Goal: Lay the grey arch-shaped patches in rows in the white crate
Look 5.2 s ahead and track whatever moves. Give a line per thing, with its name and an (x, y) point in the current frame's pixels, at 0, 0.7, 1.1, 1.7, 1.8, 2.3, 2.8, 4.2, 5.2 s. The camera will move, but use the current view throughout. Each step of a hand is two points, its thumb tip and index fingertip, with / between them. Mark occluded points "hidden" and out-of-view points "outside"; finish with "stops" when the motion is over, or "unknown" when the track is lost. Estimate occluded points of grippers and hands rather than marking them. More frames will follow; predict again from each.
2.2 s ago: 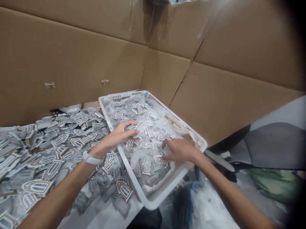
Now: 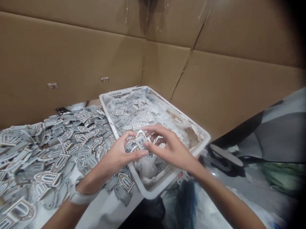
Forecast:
bunch of grey arch-shaped patches: (135, 143) (124, 147) (95, 156) (126, 164) (130, 163) (112, 158) (130, 161) (138, 149) (151, 125)
grey arch-shaped patch: hidden (145, 142) (150, 154) hidden hidden hidden hidden hidden hidden
left hand: (147, 151)/(139, 137) (136, 149)/(117, 141) (107, 154)/(86, 148) (138, 161)/(124, 158) (139, 160)/(130, 159) (114, 148)/(112, 154) (137, 154)/(135, 159) (141, 145)/(142, 144) (155, 123)/(155, 124)
right hand: (144, 143)/(141, 131) (152, 145)/(145, 136) (151, 155)/(151, 150) (141, 161)/(140, 150) (138, 169)/(138, 157) (162, 149)/(156, 147) (149, 161)/(145, 160) (175, 120)/(171, 119) (159, 129)/(157, 127)

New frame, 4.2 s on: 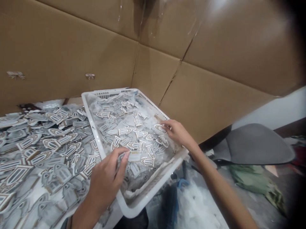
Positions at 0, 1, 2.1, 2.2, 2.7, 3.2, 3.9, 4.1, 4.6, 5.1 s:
bunch of grey arch-shaped patches: (122, 159) (138, 133) hidden hidden (121, 101) (127, 99) (127, 102) (126, 103) (121, 107) (122, 108)
left hand: (126, 155)/(127, 152) (143, 131)/(143, 130) (124, 106)/(122, 103) (124, 106)/(123, 104) (120, 102)/(122, 99) (123, 102)/(127, 97) (127, 107)/(127, 104) (125, 103)/(126, 101) (121, 109)/(119, 108) (122, 111)/(121, 109)
right hand: (163, 126)/(159, 125) (147, 138)/(144, 135) (133, 104)/(131, 104) (132, 104)/(131, 104) (134, 95)/(134, 94) (131, 101)/(133, 100) unknown

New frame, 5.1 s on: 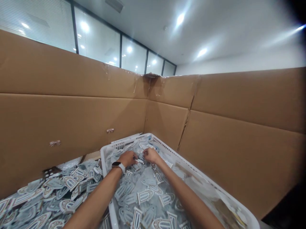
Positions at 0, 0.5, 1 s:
right hand: (142, 155)/(143, 154) (146, 153)/(144, 152) (170, 184)/(164, 178)

